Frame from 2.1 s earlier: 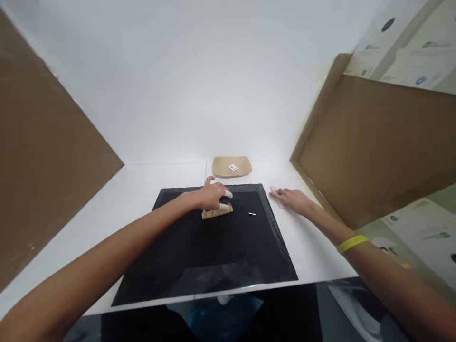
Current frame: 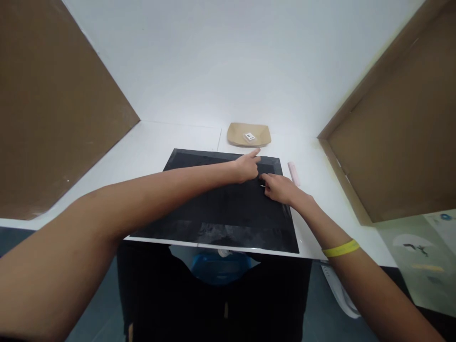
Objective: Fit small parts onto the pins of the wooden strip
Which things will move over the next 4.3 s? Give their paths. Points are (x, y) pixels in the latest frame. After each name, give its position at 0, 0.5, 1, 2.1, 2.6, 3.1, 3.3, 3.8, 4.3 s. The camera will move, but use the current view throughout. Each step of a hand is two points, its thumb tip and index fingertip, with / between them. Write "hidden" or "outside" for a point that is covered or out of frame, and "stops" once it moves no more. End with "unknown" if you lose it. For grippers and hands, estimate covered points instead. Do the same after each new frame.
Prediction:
small metal pin: (262, 186) (262, 186) (262, 186) (265, 186) (254, 180) (230, 166) (235, 163) (256, 161) (253, 195)
right hand: (261, 189)/(261, 182) (262, 189)/(263, 183) (269, 188)/(261, 180) (267, 188)/(265, 187) (255, 186)/(252, 180) (233, 171)/(228, 165) (237, 168)/(232, 164) (258, 167)/(254, 158) (255, 195)/(254, 194)

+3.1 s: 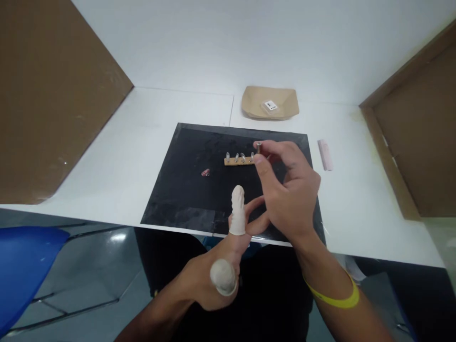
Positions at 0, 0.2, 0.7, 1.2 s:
small metal pin: (258, 149) (266, 145) (291, 140) (276, 182)
left hand: (260, 279)/(251, 187) (256, 285)/(267, 190) (236, 254)/(254, 197) (198, 183)/(194, 168)
right hand: (260, 155)/(254, 147) (266, 152)/(260, 145) (291, 148)/(284, 136) (279, 182)/(275, 180)

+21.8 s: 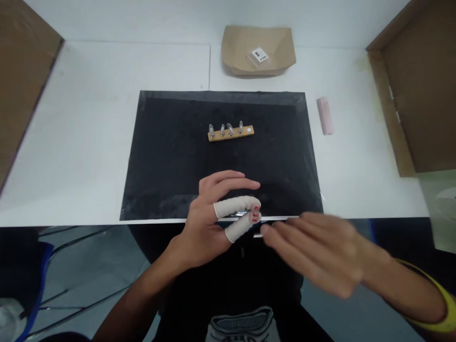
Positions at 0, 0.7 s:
small metal pin: (258, 236) (274, 175)
small pink nail tip piece: (254, 214) (263, 204)
left hand: (256, 210)/(259, 207) (266, 206)/(276, 200)
right hand: (280, 238)/(267, 228) (280, 178)/(280, 173)

